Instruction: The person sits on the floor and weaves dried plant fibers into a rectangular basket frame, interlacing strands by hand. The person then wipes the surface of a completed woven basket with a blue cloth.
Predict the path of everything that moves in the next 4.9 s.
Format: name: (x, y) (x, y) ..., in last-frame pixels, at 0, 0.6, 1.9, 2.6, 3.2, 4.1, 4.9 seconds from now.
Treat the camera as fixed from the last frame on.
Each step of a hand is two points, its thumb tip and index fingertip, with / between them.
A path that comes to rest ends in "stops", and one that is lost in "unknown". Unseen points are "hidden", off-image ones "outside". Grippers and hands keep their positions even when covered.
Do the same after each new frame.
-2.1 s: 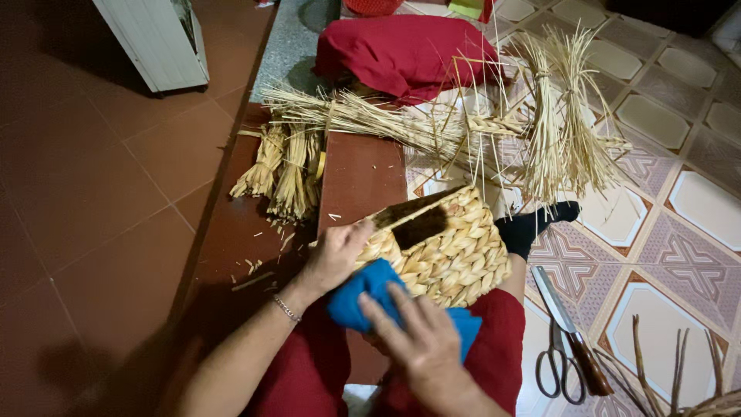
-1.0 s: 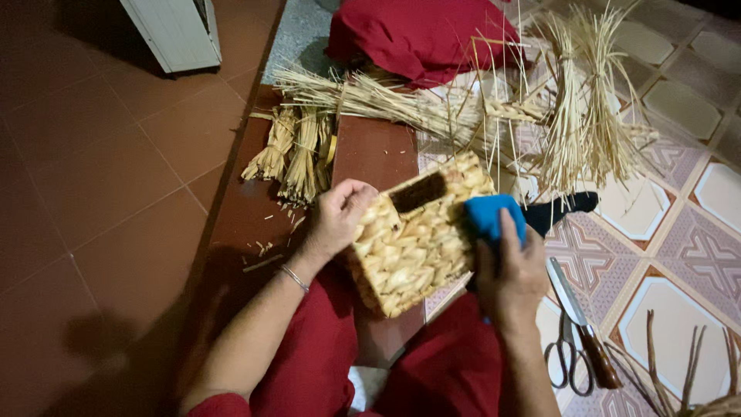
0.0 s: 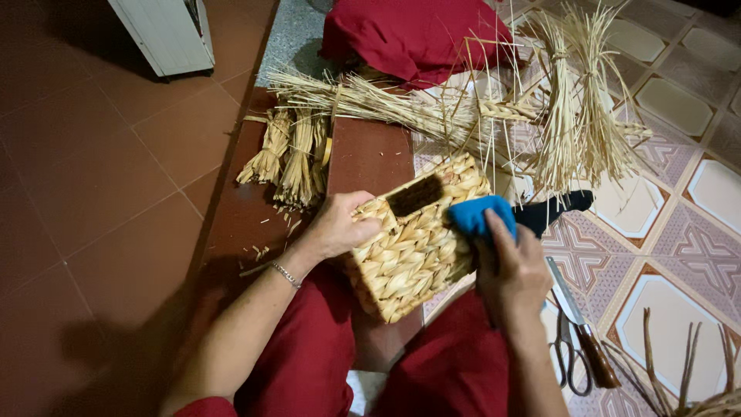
woven rectangular basket: (415, 240) (411, 238) (403, 225) (391, 217) (370, 206) (289, 262) (291, 279)
blue cloth: (483, 220) (455, 223) (445, 217) (419, 223) (458, 237) (385, 271) (316, 215)
left hand: (379, 225)/(382, 211) (377, 207)/(379, 211) (358, 173)/(351, 196) (362, 165)/(356, 185) (315, 163)/(316, 184) (227, 271)/(238, 283) (251, 286)/(269, 300)
right hand: (475, 242)/(482, 213) (461, 241)/(466, 214) (440, 252)/(438, 218) (428, 244)/(421, 219) (463, 239)/(469, 209) (380, 272)/(386, 239) (331, 249)/(312, 220)

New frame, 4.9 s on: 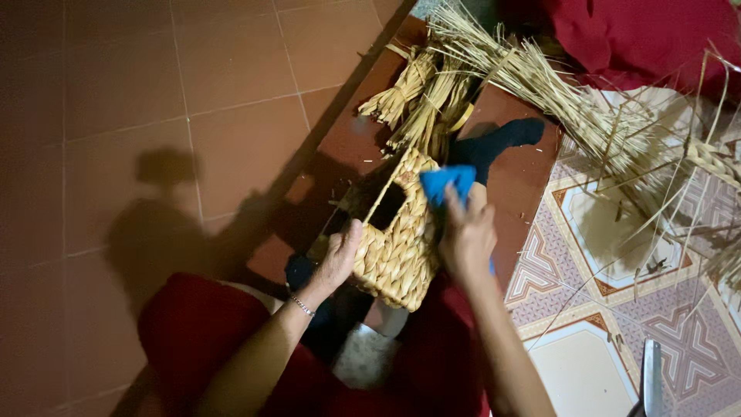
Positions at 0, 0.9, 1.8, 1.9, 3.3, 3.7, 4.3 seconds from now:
woven rectangular basket: (394, 235) (405, 216) (397, 231) (396, 229) (394, 228) (405, 216) (398, 224)
blue cloth: (449, 186) (385, 273) (414, 183) (441, 161) (448, 177) (370, 274) (374, 199)
left hand: (358, 225)/(365, 244) (354, 215)/(370, 230) (363, 225)/(369, 235) (368, 227)/(369, 239) (353, 220)/(359, 242) (345, 218)/(356, 234) (333, 216)/(347, 223)
right hand: (447, 226)/(445, 190) (409, 304)/(388, 265) (420, 209)/(416, 179) (435, 187)/(436, 158) (438, 210)/(446, 175) (393, 308)/(364, 274) (398, 238)/(375, 197)

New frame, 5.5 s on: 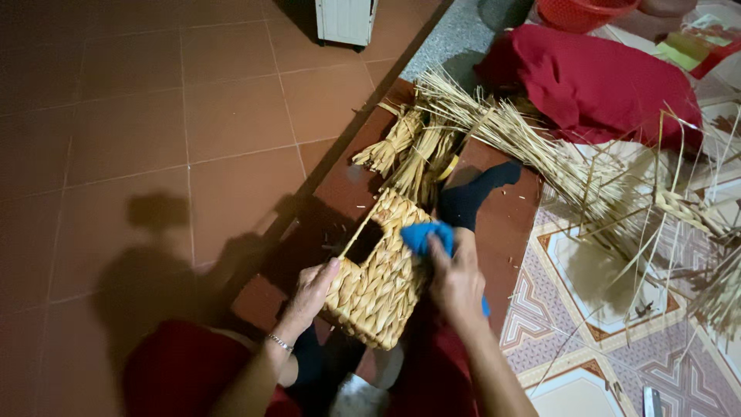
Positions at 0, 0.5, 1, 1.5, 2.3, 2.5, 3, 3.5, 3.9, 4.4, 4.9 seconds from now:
woven rectangular basket: (376, 271) (388, 256) (399, 253) (386, 265) (374, 285) (378, 278) (376, 270) (369, 287) (373, 274) (366, 287) (367, 284)
blue cloth: (428, 241) (381, 315) (374, 257) (428, 261) (450, 299) (451, 298) (370, 332) (406, 251) (355, 317) (378, 237) (382, 295)
left hand: (335, 262)/(348, 274) (334, 262)/(343, 279) (325, 255)/(348, 264) (344, 265)/(353, 277) (380, 210)/(377, 230) (358, 243)/(352, 257) (328, 302)/(332, 314) (332, 304)/(337, 315) (323, 304)/(328, 322) (318, 300)/(329, 310) (325, 307)/(332, 312)
right hand: (441, 269)/(431, 237) (404, 341)/(382, 309) (394, 294)/(374, 258) (446, 291)/(425, 261) (458, 288)/(468, 266) (455, 295)/(469, 271) (391, 372)/(372, 334) (400, 278)/(404, 247) (368, 341)/(358, 311) (380, 275)/(380, 241) (393, 320)/(383, 292)

